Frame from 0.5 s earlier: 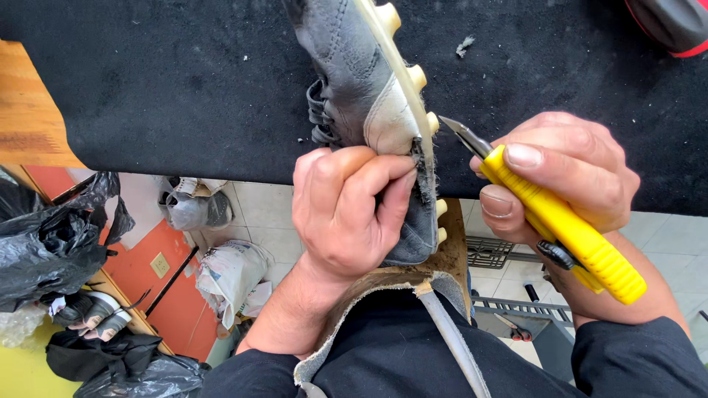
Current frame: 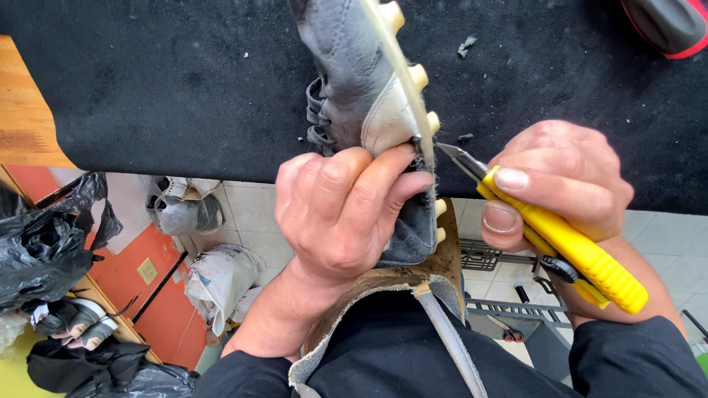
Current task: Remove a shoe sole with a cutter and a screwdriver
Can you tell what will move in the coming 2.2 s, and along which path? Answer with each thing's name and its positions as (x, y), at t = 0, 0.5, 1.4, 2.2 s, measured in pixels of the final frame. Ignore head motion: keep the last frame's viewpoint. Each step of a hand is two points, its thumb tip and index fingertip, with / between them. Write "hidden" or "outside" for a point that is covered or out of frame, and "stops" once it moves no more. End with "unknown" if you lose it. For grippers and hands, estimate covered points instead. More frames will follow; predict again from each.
yellow utility knife: (551, 230) (541, 242) (514, 247) (494, 246)
left hand: (425, 179)/(406, 148) (419, 159)/(408, 154) (413, 165)/(404, 159) (393, 160)/(390, 156)
right hand: (490, 204)/(501, 177) (484, 218)/(497, 191) (456, 212)/(470, 188) (449, 224)/(467, 192)

